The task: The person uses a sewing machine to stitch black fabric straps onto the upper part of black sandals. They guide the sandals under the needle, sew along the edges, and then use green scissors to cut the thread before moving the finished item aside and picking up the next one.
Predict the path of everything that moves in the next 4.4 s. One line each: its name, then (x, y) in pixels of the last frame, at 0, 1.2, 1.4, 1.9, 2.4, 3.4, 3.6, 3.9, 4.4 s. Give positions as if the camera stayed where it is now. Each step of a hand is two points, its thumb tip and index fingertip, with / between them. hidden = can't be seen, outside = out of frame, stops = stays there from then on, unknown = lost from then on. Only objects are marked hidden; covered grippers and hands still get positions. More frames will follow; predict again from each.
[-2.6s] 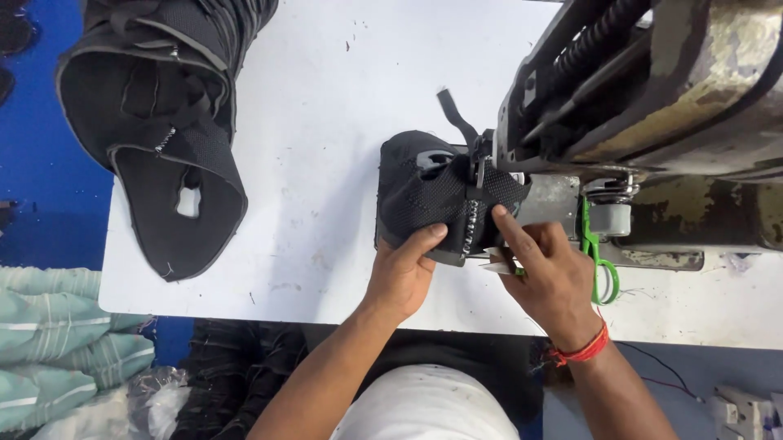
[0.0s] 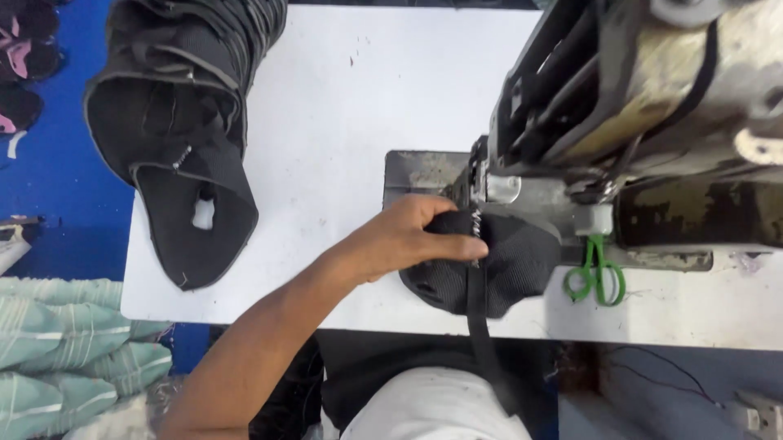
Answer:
black fabric sandal upper with strap: (480, 260) (500, 274) (496, 260) (495, 259) (491, 291) (479, 252) (479, 305) (484, 280) (486, 243)
small green-handled thread snips: hidden (553, 332) (556, 330) (554, 328) (592, 289) (554, 246) (549, 240) (549, 206) hidden
left hand: (482, 247)/(467, 242) (491, 276)/(485, 272) (489, 257)/(482, 256) (483, 250)/(479, 251) (483, 279)/(478, 276) (477, 228)/(466, 236) (475, 278)/(461, 279) (480, 262)/(471, 262) (485, 213)/(478, 217)

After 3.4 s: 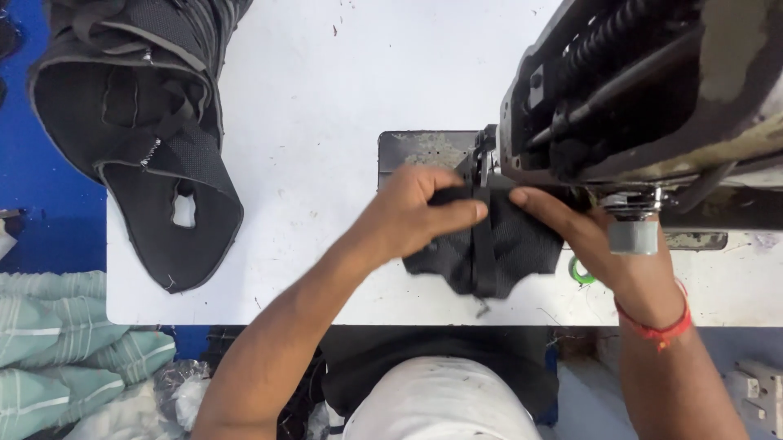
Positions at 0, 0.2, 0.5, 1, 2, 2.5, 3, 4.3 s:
black fabric sandal upper with strap: (485, 242) (485, 296) (491, 272) (491, 232) (486, 215) (492, 219) (474, 210) (482, 206)
small green-handled thread snips: (565, 228) (558, 221) (562, 188) hidden hidden (562, 311) (513, 276) (514, 312)
left hand: (481, 217)/(469, 224) (482, 273)/(466, 273) (486, 254)/(476, 252) (490, 201)/(482, 203) (482, 200)/(476, 187) (448, 270)/(435, 211) (469, 248)/(458, 188) (475, 235)/(465, 195)
right hand: (523, 200)/(526, 182) (528, 221)/(529, 213) (504, 202)/(502, 194) (535, 197)/(537, 180) (560, 174)/(551, 143) (543, 258)/(540, 237) (504, 245)/(488, 223) (502, 277)/(494, 246)

